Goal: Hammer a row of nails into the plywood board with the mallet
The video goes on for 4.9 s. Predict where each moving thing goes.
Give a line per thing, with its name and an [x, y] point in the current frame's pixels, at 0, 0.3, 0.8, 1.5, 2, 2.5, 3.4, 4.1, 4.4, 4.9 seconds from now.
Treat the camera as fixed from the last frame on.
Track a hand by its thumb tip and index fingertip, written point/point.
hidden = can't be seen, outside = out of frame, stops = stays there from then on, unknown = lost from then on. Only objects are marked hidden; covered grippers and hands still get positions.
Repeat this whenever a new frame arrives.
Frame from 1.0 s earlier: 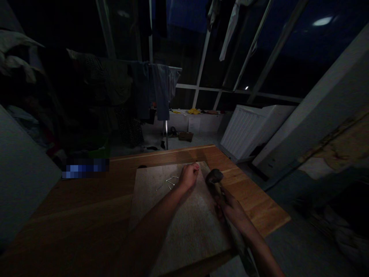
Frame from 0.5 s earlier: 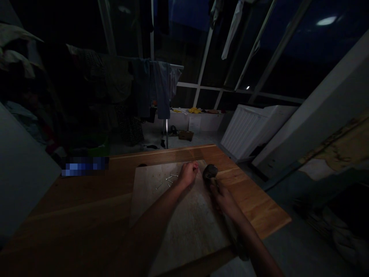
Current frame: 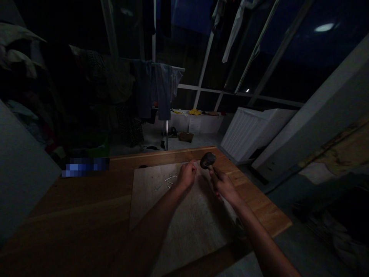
black-headed mallet: [218, 184] [212, 181] [212, 185] [216, 190] [215, 191] [215, 191] [215, 190] [206, 182] [207, 187] [210, 195]
left hand: [194, 170]/[197, 163] [194, 171]/[195, 159] [194, 171]/[196, 161] [193, 169]/[195, 165] [182, 181]/[184, 187] [187, 169]/[192, 169] [188, 170]/[192, 165] [188, 170]/[191, 172] [188, 170]/[191, 170] [188, 162]/[190, 161]
right hand: [208, 171]/[206, 173] [203, 171]/[201, 172] [204, 172]/[202, 172] [209, 177]/[207, 175] [209, 176]/[207, 174] [209, 176]/[208, 175] [209, 176]/[207, 175] [198, 170]/[194, 169] [200, 176]/[196, 173] [204, 183]/[200, 179]

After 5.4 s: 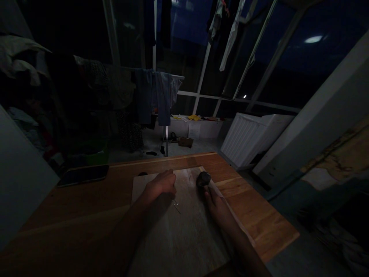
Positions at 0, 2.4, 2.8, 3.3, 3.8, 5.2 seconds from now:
black-headed mallet: [212, 203] [203, 206] [203, 206] [203, 206] [203, 206] [201, 210]
right hand: [206, 191]/[202, 187] [196, 195]/[193, 191] [196, 195]/[193, 190] [196, 195]/[193, 190] [196, 195]/[193, 191] [194, 199]/[192, 195]

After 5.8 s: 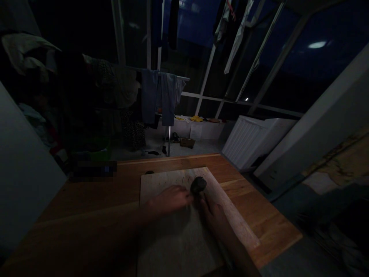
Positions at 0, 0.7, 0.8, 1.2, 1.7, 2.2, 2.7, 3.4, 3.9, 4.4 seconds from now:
black-headed mallet: [207, 209] [206, 209] [204, 204] [193, 196] [202, 208] [202, 208] [199, 205] [201, 208] stops
left hand: [186, 198]/[189, 200] [176, 181]/[179, 180] stops
right hand: [201, 198]/[197, 195] [200, 197]/[196, 193] [197, 192]/[194, 189] [186, 184]/[182, 181] [195, 197]/[191, 194] [196, 197]/[191, 193] [192, 193]/[189, 189] [195, 197]/[190, 193] stops

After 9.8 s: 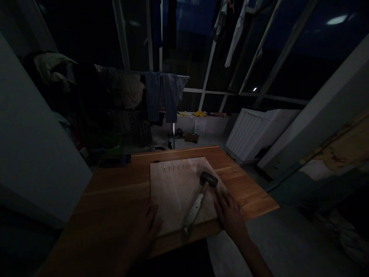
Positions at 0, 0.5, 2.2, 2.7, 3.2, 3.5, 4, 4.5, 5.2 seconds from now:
plywood board: [186, 192] [214, 183] [180, 199] [177, 199] stops
bunch of small steel nails: [180, 167] [180, 167] [180, 167] [180, 167] [180, 167] [180, 167] [175, 170] [175, 169] [173, 173]
left hand: [157, 218]/[158, 205] [194, 214]/[194, 199] unknown
right hand: [218, 202]/[216, 193] [246, 198]/[243, 188] [217, 213]/[225, 200] [214, 217]/[221, 203] [212, 172]/[211, 171] [196, 153]/[192, 159] [194, 152]/[188, 162] [178, 167]/[181, 168] [179, 174]/[175, 173]

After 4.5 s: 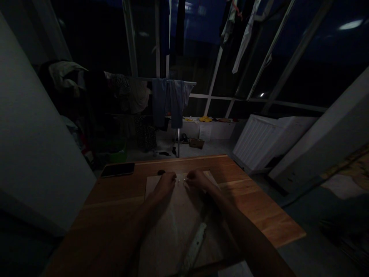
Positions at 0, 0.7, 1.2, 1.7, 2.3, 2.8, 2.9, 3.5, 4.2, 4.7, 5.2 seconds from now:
black-headed mallet: [202, 225] [202, 225] [202, 225] [202, 225] [202, 225] [202, 225] [202, 225] [198, 230] [231, 224] [225, 224] [223, 224]
plywood board: [184, 219] [184, 219] [184, 219] [187, 214] [139, 224] [141, 224] [154, 222] [181, 224] stops
bunch of small steel nails: [180, 181] [180, 186] [177, 192] [177, 192] [177, 192] [177, 192] [177, 192] [177, 192] [200, 210] hidden hidden
left hand: [174, 182]/[177, 180] [179, 186]/[179, 186] [176, 195]/[178, 190] [157, 232]/[160, 220] [96, 243]/[100, 233] [102, 239]/[105, 231] [117, 242]/[121, 232] [170, 208]/[170, 195] [197, 207]/[201, 202] [201, 211]/[202, 215] [200, 214]/[197, 216]
right hand: [185, 178]/[188, 179] [186, 186]/[181, 185] [187, 185]/[184, 181] [233, 227]/[232, 217] [185, 247]/[183, 227] [191, 240]/[187, 228] [204, 237]/[199, 227] [205, 234]/[201, 217] [223, 221]/[226, 211] [220, 220]/[219, 208] [220, 221]/[219, 207]

